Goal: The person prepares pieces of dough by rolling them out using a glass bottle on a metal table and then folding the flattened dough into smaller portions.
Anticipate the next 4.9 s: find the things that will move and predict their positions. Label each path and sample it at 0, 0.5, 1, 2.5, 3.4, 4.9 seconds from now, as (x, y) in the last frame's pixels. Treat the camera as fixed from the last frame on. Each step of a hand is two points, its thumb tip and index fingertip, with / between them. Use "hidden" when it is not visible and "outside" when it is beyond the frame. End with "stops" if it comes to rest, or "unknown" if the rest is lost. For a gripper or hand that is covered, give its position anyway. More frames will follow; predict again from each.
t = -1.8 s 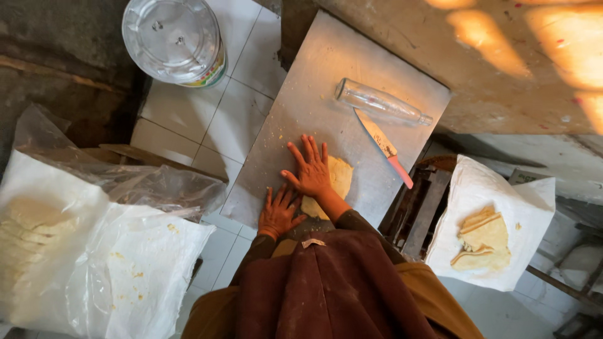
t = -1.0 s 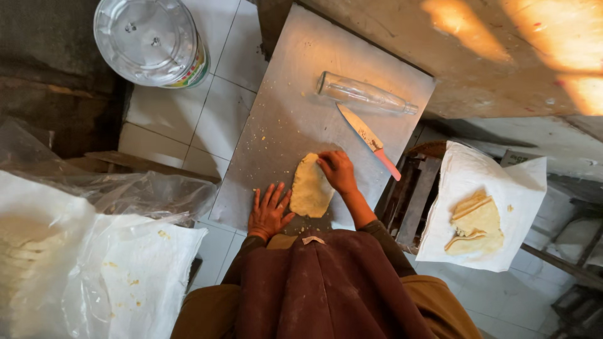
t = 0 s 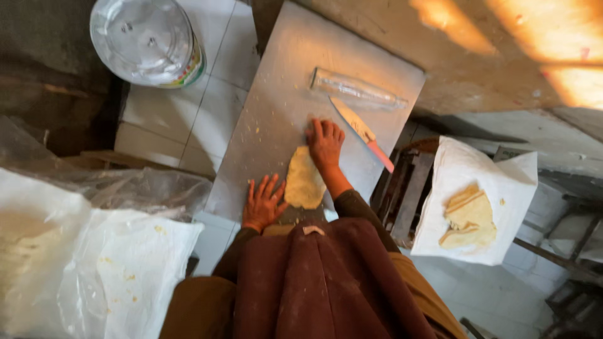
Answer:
clear glass bottle: (356, 89) (356, 89) (356, 89) (325, 180) (327, 199) (329, 189)
left hand: (285, 205)/(283, 186) (311, 140)/(297, 123) (314, 139)/(303, 120) (304, 166)/(300, 168) (301, 197)/(301, 189) (309, 174)/(304, 166)
right hand: (311, 136)/(316, 124) (331, 148)/(340, 139) (325, 137)/(335, 128) (322, 172)/(328, 172) (320, 201)/(331, 187) (324, 197)/(337, 176)

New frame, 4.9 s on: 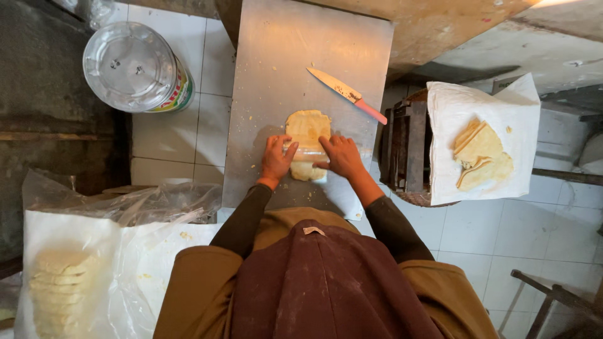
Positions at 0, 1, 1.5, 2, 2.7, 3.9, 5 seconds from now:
clear glass bottle: (316, 155) (315, 139) (316, 138) (316, 148) (307, 107) (315, 168) (316, 169)
left hand: (294, 147)/(289, 141) (282, 120)/(279, 132) (291, 120)/(285, 127) (289, 142)/(287, 143) (277, 74)/(272, 83) (290, 155)/(285, 158) (289, 164)/(286, 157)
right hand: (315, 166)/(322, 142) (311, 119)/(318, 124) (315, 114)/(320, 118) (316, 145)/(321, 137) (314, 75)/(320, 82) (316, 161)/(319, 155) (319, 174)/(326, 159)

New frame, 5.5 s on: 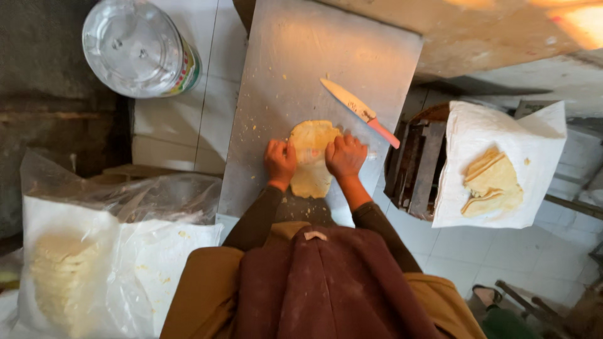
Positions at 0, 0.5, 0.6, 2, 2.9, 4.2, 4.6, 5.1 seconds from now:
clear glass bottle: (322, 158) (324, 135) (325, 139) (323, 209) (324, 199) (322, 162) (324, 183) (326, 167)
left hand: (290, 139)/(286, 147) (298, 112)/(293, 120) (299, 119)/(295, 125) (301, 218)/(300, 198) (307, 211)/(298, 188) (304, 138)/(298, 140) (306, 175)/(303, 166) (306, 159)/(302, 156)
right hand: (332, 141)/(337, 140) (335, 99)/(341, 106) (334, 106)/(340, 110) (314, 217)/(329, 200) (323, 188)/(330, 189) (324, 133)/(328, 139) (321, 170)/(330, 160) (321, 156)/(330, 154)

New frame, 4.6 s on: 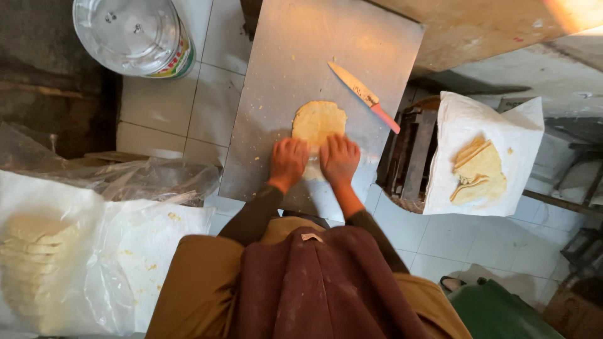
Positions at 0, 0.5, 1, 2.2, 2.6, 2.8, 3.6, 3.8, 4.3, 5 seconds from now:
clear glass bottle: (326, 158) (328, 142) (328, 122) (327, 115) (325, 144) (326, 123) (334, 147) (331, 158) (332, 165) (316, 150)
left hand: (308, 149)/(305, 140) (308, 133)/(304, 130) (311, 95)/(304, 99) (299, 93)/(296, 96) (300, 142)/(297, 135) (303, 100)/(297, 103) (322, 142)/(313, 136) (319, 168)/(316, 154) (311, 180)/(314, 156) (305, 159)/(296, 143)
right hand: (323, 145)/(332, 135) (323, 130)/(332, 128) (331, 88)/(335, 93) (330, 91)/(338, 89) (321, 144)/(333, 131) (327, 98)/(340, 85) (328, 119)/(341, 98) (326, 145)/(335, 125) (326, 159)/(334, 148) (320, 141)/(325, 145)

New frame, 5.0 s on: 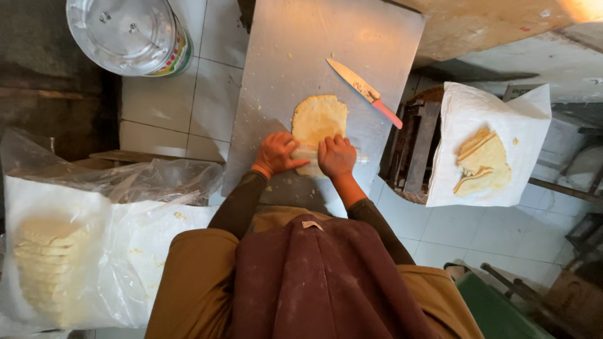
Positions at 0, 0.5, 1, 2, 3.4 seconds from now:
left hand: (307, 162)/(296, 146) (296, 128)/(288, 127) (293, 149)/(291, 145) (293, 161)/(291, 146) (297, 149)/(293, 129)
right hand: (321, 144)/(326, 147) (320, 119)/(327, 124) (328, 153)/(334, 146) (317, 169)/(332, 146) (323, 156)/(340, 134)

